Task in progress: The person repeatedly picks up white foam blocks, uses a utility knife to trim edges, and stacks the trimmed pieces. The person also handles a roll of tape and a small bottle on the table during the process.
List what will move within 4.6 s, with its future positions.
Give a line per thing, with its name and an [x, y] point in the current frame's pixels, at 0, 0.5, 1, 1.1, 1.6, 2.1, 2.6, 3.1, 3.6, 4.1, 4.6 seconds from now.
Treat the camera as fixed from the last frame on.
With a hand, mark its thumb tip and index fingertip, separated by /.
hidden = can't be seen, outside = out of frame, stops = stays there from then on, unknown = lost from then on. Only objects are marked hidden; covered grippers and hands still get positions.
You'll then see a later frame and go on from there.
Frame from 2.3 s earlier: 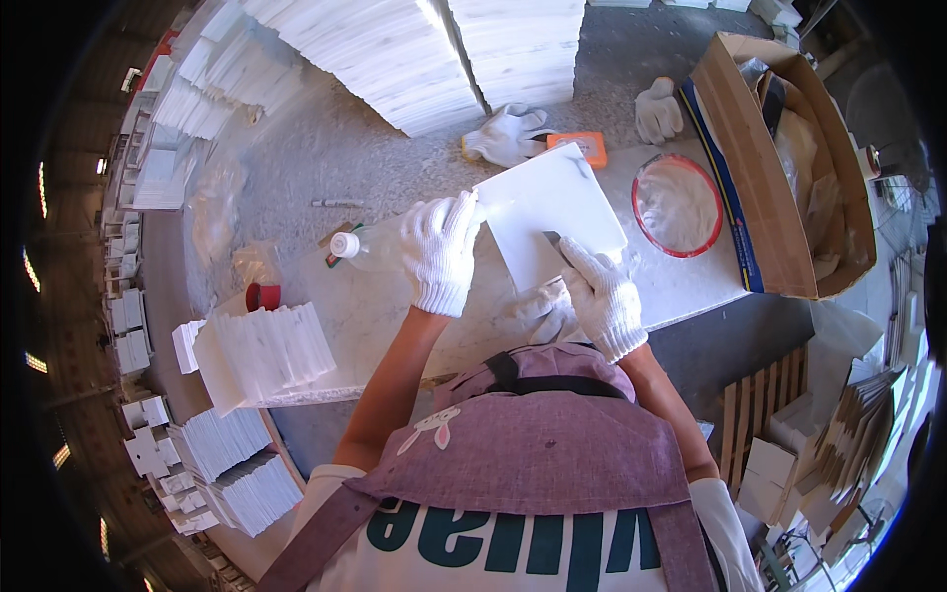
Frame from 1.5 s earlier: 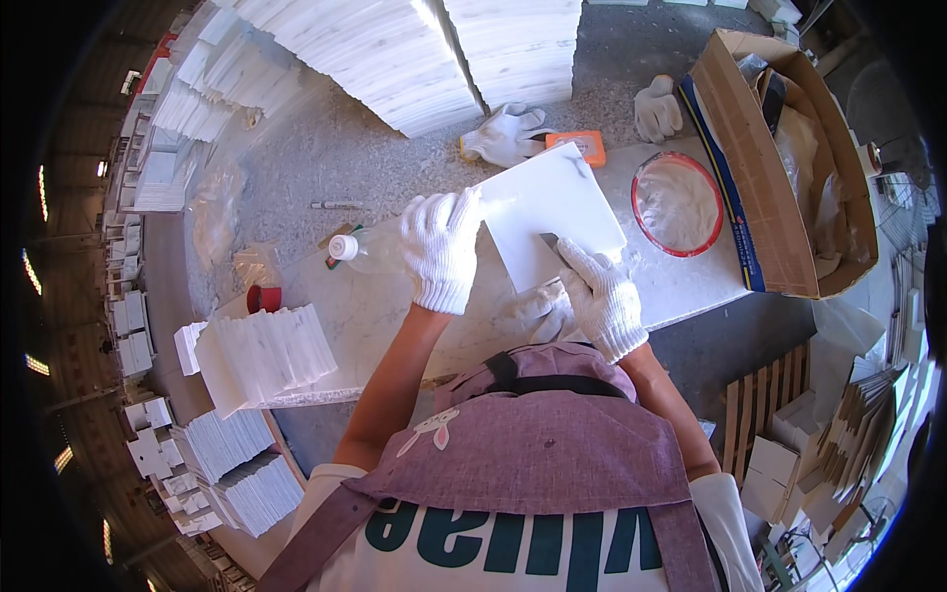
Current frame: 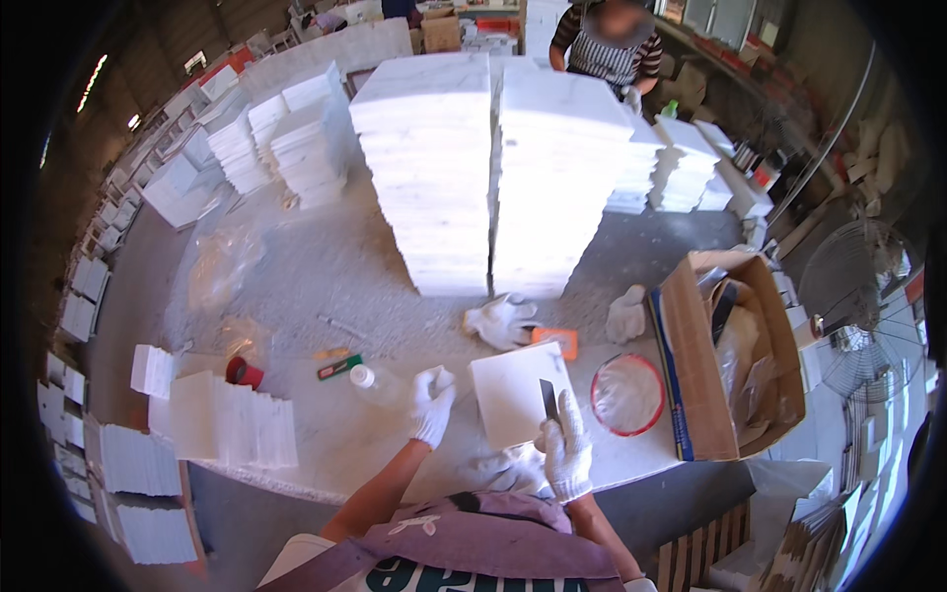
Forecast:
flat metal knife blade: [549, 400] [557, 383] [554, 382] [556, 382] [557, 379] [558, 378] [574, 417] [558, 444] [581, 424] [593, 400] [519, 373]
left hand: [451, 388]/[440, 370] [453, 388]/[440, 363] [454, 400]/[429, 369] [457, 406]/[430, 374] [470, 440]/[446, 411] [481, 441]/[469, 414] [488, 438]/[479, 410] [511, 383]/[505, 345] [505, 398]/[498, 362] [543, 462]/[548, 426] [507, 452]/[506, 423]
right hand: [551, 428]/[562, 398] [555, 408]/[569, 377] [554, 407]/[567, 377] [555, 408]/[567, 379] [561, 408]/[569, 377] [561, 403]/[570, 373] [569, 442]/[562, 432] [561, 459]/[550, 462] [584, 449]/[573, 452] [594, 427]/[595, 405] [531, 400]/[534, 373]

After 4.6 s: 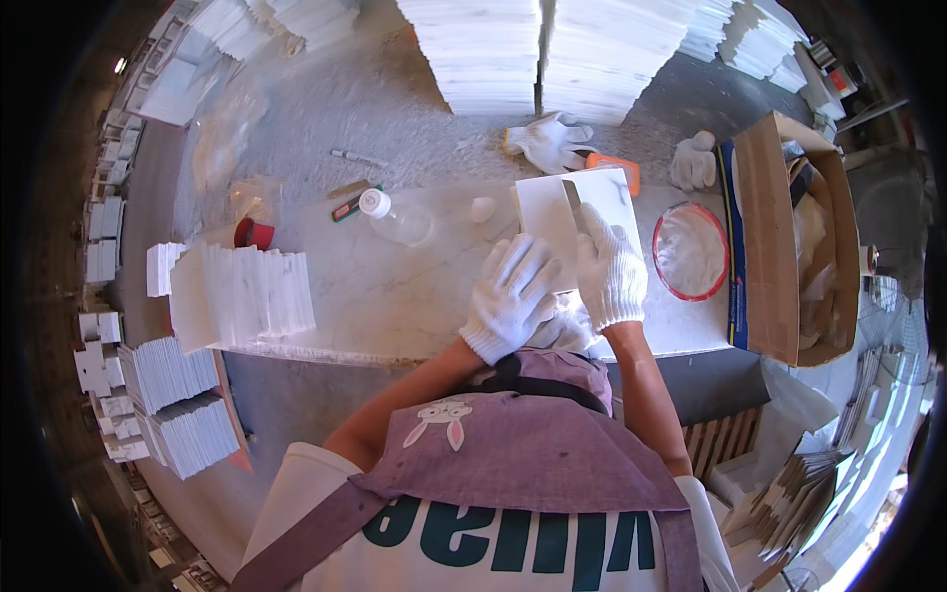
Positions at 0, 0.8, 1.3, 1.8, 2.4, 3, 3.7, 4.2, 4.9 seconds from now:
flat metal knife blade: [574, 204] [566, 204] [556, 202] [571, 204] [624, 310] [669, 336] [668, 364] [681, 287] [672, 275]
left hand: [553, 301]/[555, 265] [549, 300]/[558, 269] [547, 304]/[558, 271] [551, 303]/[560, 267] [508, 305]/[509, 291] [515, 316]/[517, 305] [542, 351]/[546, 343] [552, 354]/[551, 350] [550, 352]/[551, 347]
right hand: [587, 239]/[592, 207] [570, 237]/[574, 203] [567, 233]/[568, 200] [588, 231]/[582, 199] [629, 343]/[623, 327] [668, 360]/[673, 350] [657, 388]/[647, 382] [690, 304]/[692, 292] [684, 294]/[684, 283]

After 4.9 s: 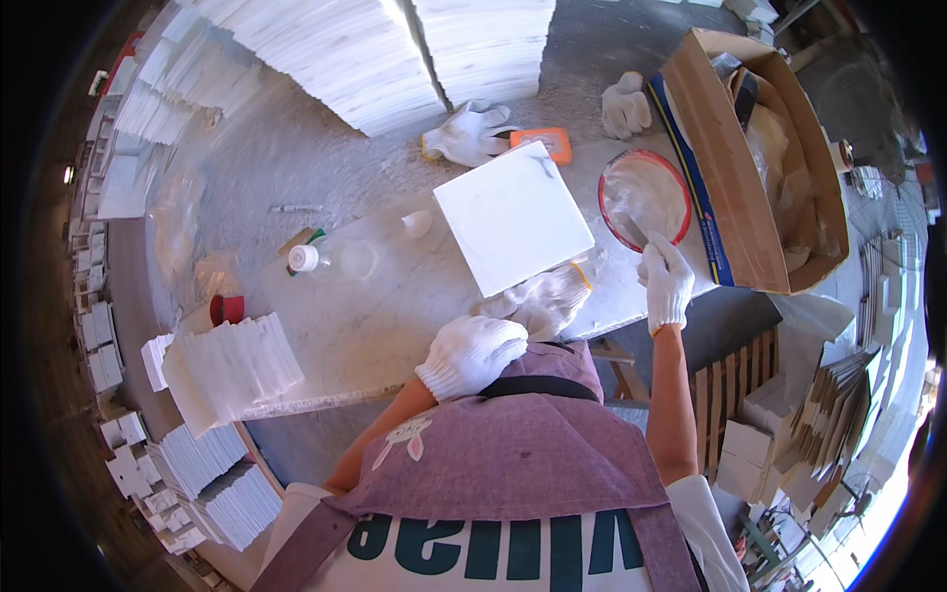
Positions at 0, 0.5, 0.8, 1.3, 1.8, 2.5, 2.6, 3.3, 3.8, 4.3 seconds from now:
flat metal knife blade: [633, 231] [565, 222] [526, 211] [518, 202] [561, 238] [501, 209] [499, 208] [488, 195] stops
small white glue bottle: [417, 223] [417, 223] [417, 223] [417, 223] [417, 223] [414, 231] [414, 240] [419, 267] [413, 272] [410, 266]
left hand: [520, 347]/[521, 341] [521, 346]/[519, 345] [515, 348]/[512, 344] [513, 346]/[510, 342] [452, 279]/[427, 260] [430, 237]/[408, 225] [431, 246]/[409, 234] [435, 280]/[404, 260] [436, 286]/[405, 257] [434, 277]/[409, 246]
right hand: [650, 247]/[650, 235] [598, 243]/[594, 226] [555, 228]/[553, 210] [549, 224]/[552, 197] [558, 274]/[546, 262] [529, 234]/[519, 205] [524, 231]/[514, 203] [518, 220]/[496, 188] stops

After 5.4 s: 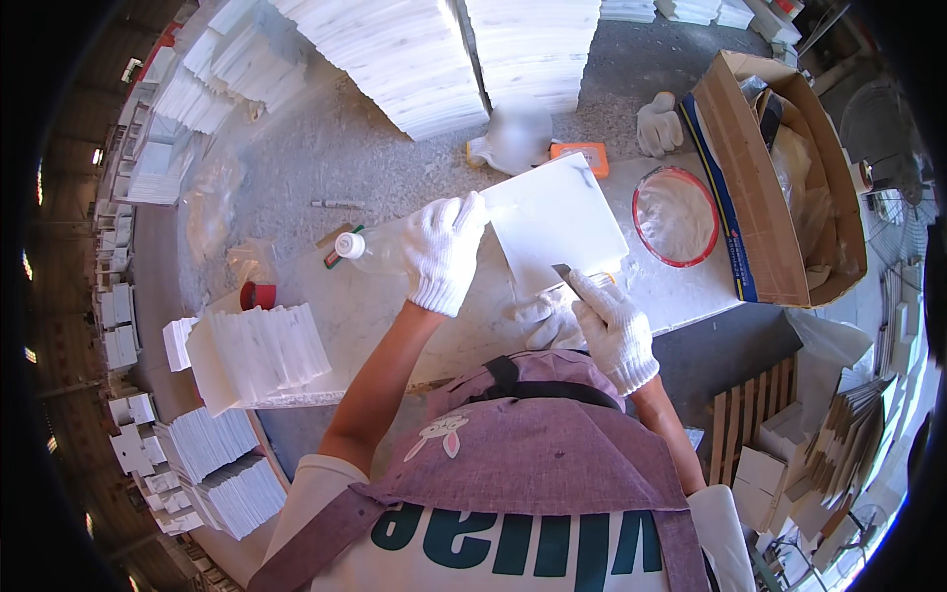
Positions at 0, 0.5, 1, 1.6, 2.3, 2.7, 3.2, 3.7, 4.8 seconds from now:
flat metal knife blade: [565, 274] [566, 272] [567, 273] [568, 273] [587, 264] [588, 267] [592, 281] [581, 285] hidden
small white glue bottle: [487, 212] [493, 209] [494, 208] [494, 207] [448, 203] [451, 211] stops
left hand: [477, 226]/[476, 197] [482, 221]/[482, 195] [480, 220]/[483, 193] [481, 219]/[482, 193] [459, 215]/[438, 195] [461, 220]/[440, 204] [472, 251]/[434, 227] [540, 224]/[520, 170] [572, 314]/[588, 262]
right hand: [582, 306]/[575, 278] [584, 304]/[577, 276] [585, 303]/[578, 275] [584, 303]/[579, 275] [598, 302]/[601, 259] [591, 305]/[605, 252] [597, 311]/[587, 291] [589, 311]/[578, 304] [649, 290]/[633, 282]

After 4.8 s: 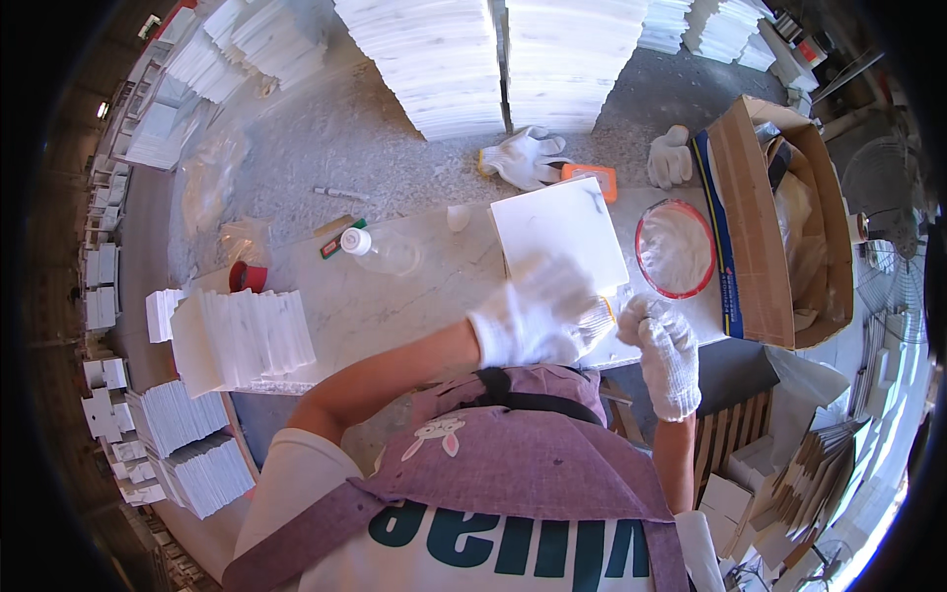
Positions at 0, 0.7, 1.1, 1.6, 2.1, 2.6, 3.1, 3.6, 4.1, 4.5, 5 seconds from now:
flat metal knife blade: hidden [561, 223] [551, 220] [540, 219] [527, 216] [504, 225] [537, 201] [524, 218] [520, 226] [522, 230] [549, 288]
left hand: [567, 333]/[588, 284] [571, 341]/[579, 318] [536, 315]/[542, 289] [538, 314]/[544, 290] [539, 314]/[543, 291] [537, 314]/[543, 290] [539, 314]/[543, 289] [539, 313]/[543, 289] [538, 312]/[541, 289] [521, 320]/[526, 298] [484, 352]/[490, 331]
right hand: [647, 319]/[632, 309] [580, 256]/[582, 223] [561, 258]/[563, 224] [549, 255]/[550, 219] [539, 249]/[538, 216] [538, 243]/[525, 217] [564, 219]/[548, 197] [559, 228]/[538, 208] [563, 236]/[539, 217] [566, 240]/[541, 219] [566, 322]/[566, 283]

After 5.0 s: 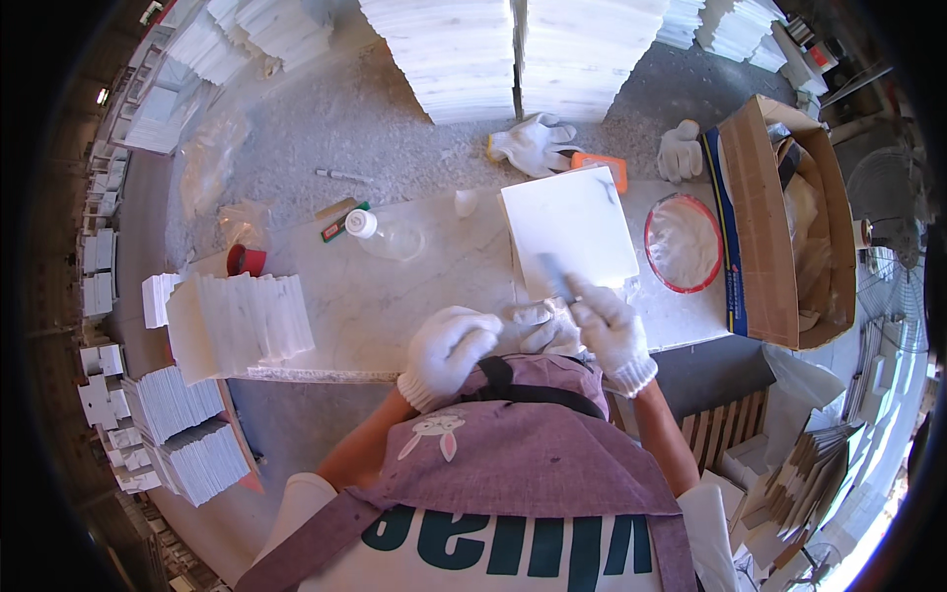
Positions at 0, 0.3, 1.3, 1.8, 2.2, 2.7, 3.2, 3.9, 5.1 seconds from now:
flat metal knife blade: [556, 277] [624, 278] [633, 297] [631, 298] [624, 298] [626, 327] [626, 320] [616, 324] [615, 323]
left hand: [490, 341]/[496, 319] [600, 337]/[603, 316] [609, 332]/[612, 319] [600, 346]/[596, 332] [599, 329]/[600, 307] [596, 343]/[595, 341] [610, 336]/[606, 338] [608, 332]/[602, 341] [609, 332]/[603, 329]
right hand: [573, 312]/[573, 272] [616, 320]/[625, 289] [624, 306]/[619, 311] [633, 307]/[615, 312] [653, 310]/[643, 304] [655, 225]/[664, 208] [695, 301]/[697, 298] [636, 342]/[638, 325] [631, 341]/[632, 327]

